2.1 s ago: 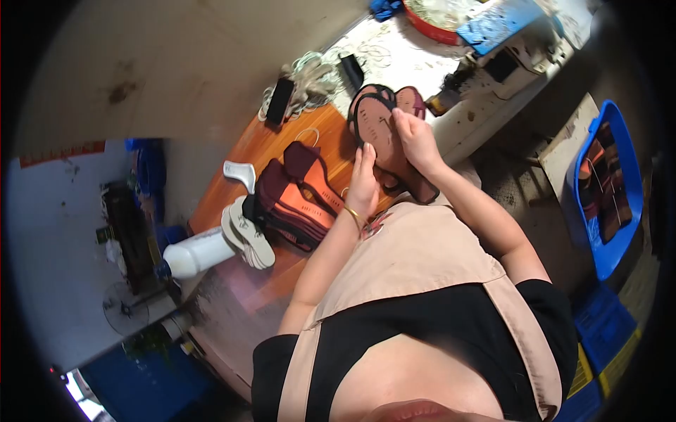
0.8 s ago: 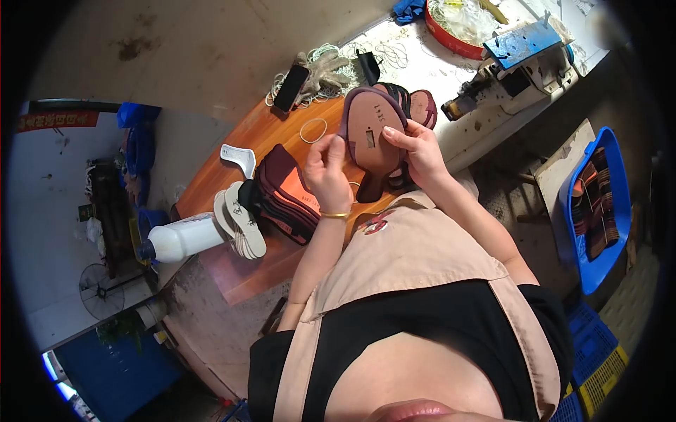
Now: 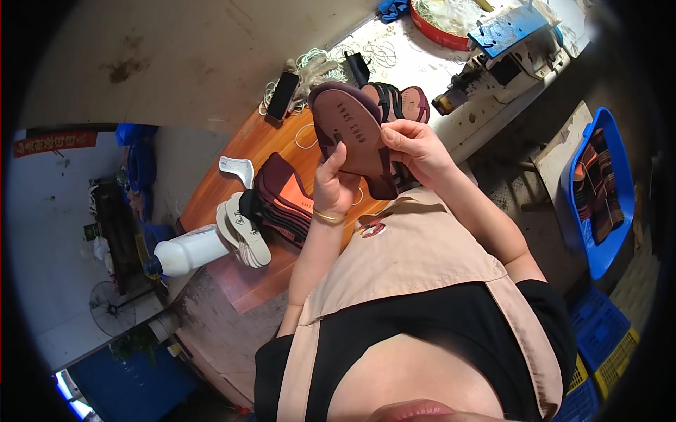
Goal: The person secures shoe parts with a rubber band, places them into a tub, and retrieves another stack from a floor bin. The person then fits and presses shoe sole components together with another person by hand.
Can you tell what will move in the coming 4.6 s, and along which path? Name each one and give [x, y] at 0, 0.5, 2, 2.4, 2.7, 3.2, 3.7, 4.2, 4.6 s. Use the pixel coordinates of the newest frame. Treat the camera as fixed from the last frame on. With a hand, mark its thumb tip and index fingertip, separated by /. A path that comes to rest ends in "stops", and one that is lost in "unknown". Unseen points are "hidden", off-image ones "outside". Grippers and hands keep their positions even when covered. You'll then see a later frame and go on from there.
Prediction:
maroon-edged brown insole: [355, 137] [349, 140] [449, 115] [463, 114] [445, 122] [375, 119] [360, 121] [362, 142] [363, 136]
left hand: [335, 145]/[350, 129] [321, 148]/[337, 127] [430, 104]/[418, 97] [437, 97]/[425, 105] [421, 108]/[413, 102] [367, 105]/[360, 95] [371, 116]/[366, 109] [352, 125]/[359, 114] [351, 132]/[330, 132]
right hand: [387, 128]/[378, 129] [385, 124]/[381, 130] [454, 104]/[445, 118] [460, 98]/[459, 113] [447, 119]/[447, 135] [398, 138]/[420, 132] [393, 144]/[403, 139] [393, 101]/[382, 121] [388, 136]/[406, 105]

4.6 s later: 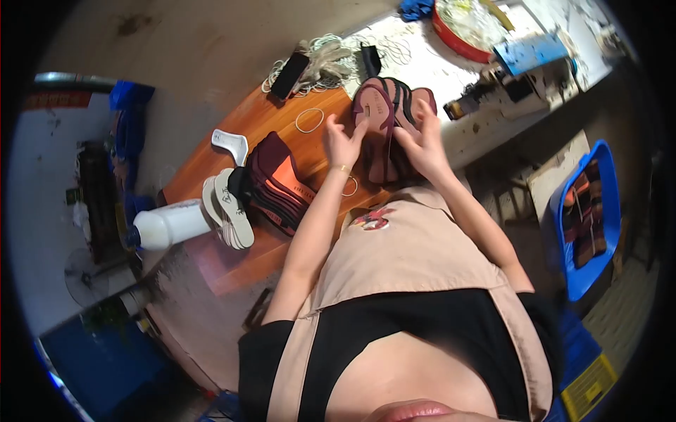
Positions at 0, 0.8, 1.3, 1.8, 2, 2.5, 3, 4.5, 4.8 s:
maroon-edged brown insole: [376, 127] [333, 124] stops
stack of maroon-edged insoles: [279, 179] [308, 159] [300, 158] stops
black-edged brown insole: hidden [284, 173] [256, 166] [363, 138] [375, 144] [381, 163] [389, 181] [377, 145] [370, 146]
left hand: [358, 122]/[336, 118] [282, 172]/[273, 176] [283, 174]/[252, 178] [333, 134]/[325, 125] [343, 136]/[344, 129] [362, 158]/[360, 146] [380, 170]/[379, 160] [363, 169]/[364, 160] [353, 160]/[355, 140]
right hand: [398, 131]/[421, 104] [318, 176]/[322, 151] [319, 169]/[325, 158] [367, 138]/[364, 126] [384, 145]/[375, 127] [396, 160]/[372, 140] [406, 172]/[388, 157] [383, 153]/[376, 136] [377, 147]/[370, 131]

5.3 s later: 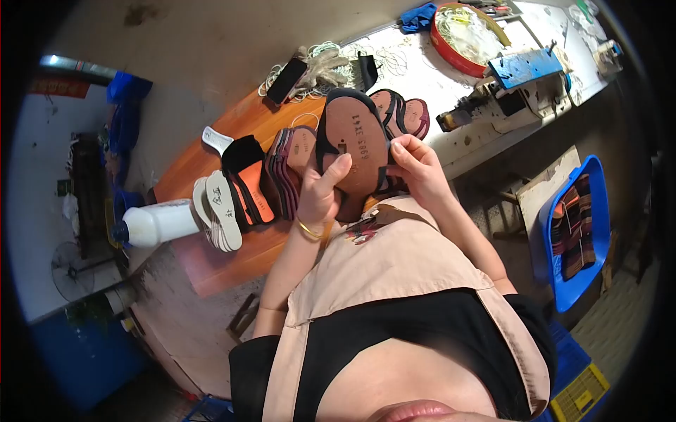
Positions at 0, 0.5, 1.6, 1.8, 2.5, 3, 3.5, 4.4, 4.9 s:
black-edged brown insole: [353, 150] [428, 136] [450, 127] [456, 136] [441, 134] [402, 142] [383, 133] [323, 144] [339, 155]
left hand: [348, 157]/[347, 134] [397, 146]/[399, 123] [438, 114]/[429, 104] [440, 117]/[425, 112] [425, 120]/[412, 111] [380, 120]/[368, 111] [373, 130]/[355, 117] [303, 120]/[292, 117] [335, 145]/[321, 136]
right hand: [401, 141]/[391, 143] [449, 134]/[437, 131] [460, 119]/[447, 133] [459, 131]/[446, 145] [445, 149]/[453, 155] [407, 163]/[411, 164] [398, 137]/[407, 142] [398, 151]/[398, 157] [398, 179]/[402, 181]

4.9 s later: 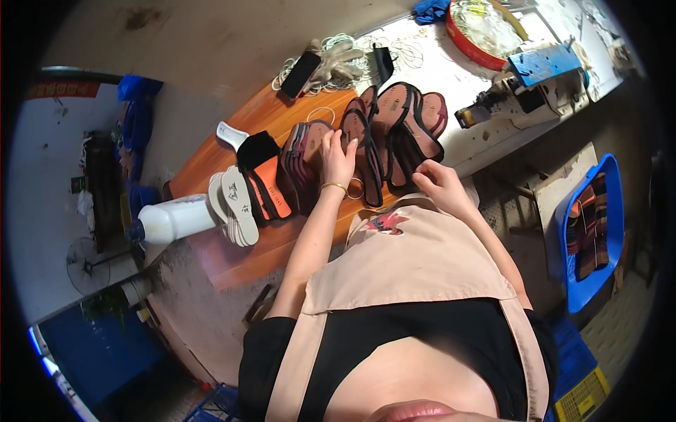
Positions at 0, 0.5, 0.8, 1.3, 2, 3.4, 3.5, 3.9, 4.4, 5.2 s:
black-edged brown insole: hidden [299, 154] [294, 156] [320, 163] [289, 156] [365, 149] [368, 142] [348, 149] [347, 147] [449, 116]
left hand: [351, 141]/[337, 131] [298, 166]/[289, 170] [301, 167]/[284, 164] [330, 182]/[309, 170] [285, 179]/[271, 160] [347, 153]/[338, 149] [363, 162]/[351, 147] [344, 157]/[338, 129] [331, 144]/[334, 126] [458, 110]/[450, 87]
right hand: [415, 177]/[420, 179] [398, 176]/[402, 177] [390, 188]/[394, 186] [360, 157]/[361, 148] [310, 131]/[295, 130] [365, 136]/[364, 128] [373, 131]/[370, 123] [373, 125]/[368, 124] [383, 147]/[380, 144] [487, 127]/[473, 134]

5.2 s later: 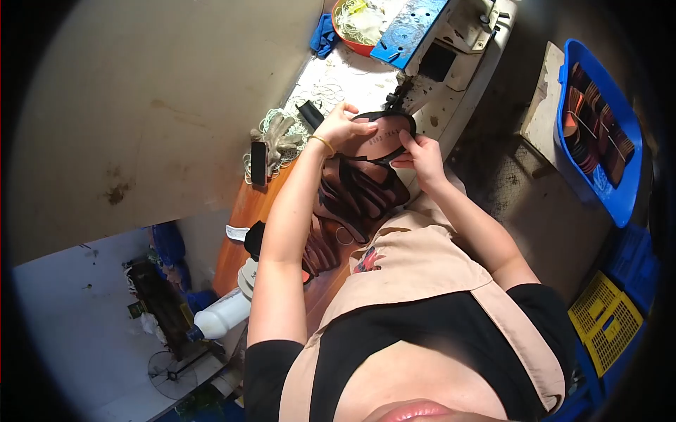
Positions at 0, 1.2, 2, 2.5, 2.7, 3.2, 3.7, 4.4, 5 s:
black-edged brown insole: [372, 138] [381, 155] [308, 218] [306, 224] stops
maroon-edged brown insole: hidden hidden hidden [279, 231] [287, 232] [291, 220] [296, 213] [300, 202] [307, 189]
left hand: [371, 131]/[357, 112] [362, 128]/[348, 135] [287, 208]/[280, 207] [292, 225]/[282, 229] [296, 236]/[285, 243] [291, 237]/[278, 222] [274, 220]/[270, 213] [298, 214]/[270, 198] [299, 187]/[287, 170]
right hand: [403, 129]/[397, 142] [386, 128]/[400, 138] [330, 221]/[344, 223] [343, 215]/[360, 217] [342, 214]/[358, 215] [293, 219]/[294, 208] [297, 209]/[298, 197] [310, 199]/[309, 189] [345, 184]/[340, 179]

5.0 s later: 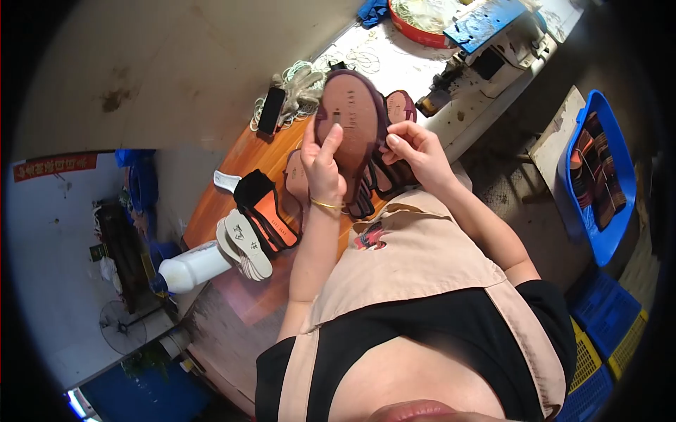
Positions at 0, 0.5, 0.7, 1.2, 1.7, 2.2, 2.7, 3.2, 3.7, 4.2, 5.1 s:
maroon-edged brown insole: [351, 132] [419, 111] [413, 110] [414, 126] [420, 119] [375, 135] [343, 159] [331, 174] [331, 173] [331, 173] hidden
maroon-edged brown insole: hidden hidden hidden hidden hidden hidden hidden [291, 184] [298, 184] [307, 173] [326, 162]
left hand: [341, 128]/[331, 109] [421, 93]/[407, 79] [410, 95]/[396, 80] [412, 102]/[400, 105] [405, 90]/[394, 96] [380, 121]/[363, 113] [337, 141]/[324, 131] [328, 158]/[310, 152] [294, 182]/[288, 192] [305, 188]/[290, 174] [323, 158]/[330, 141]
right hand: [391, 137]/[385, 133] [444, 116]/[432, 124] [436, 109]/[427, 122] [436, 105]/[433, 124] [434, 99]/[446, 111] [404, 140]/[413, 143] [363, 170]/[369, 174] [353, 159]/[364, 161] [354, 179]/[360, 177] [318, 166]/[316, 156] [358, 138]/[355, 137]

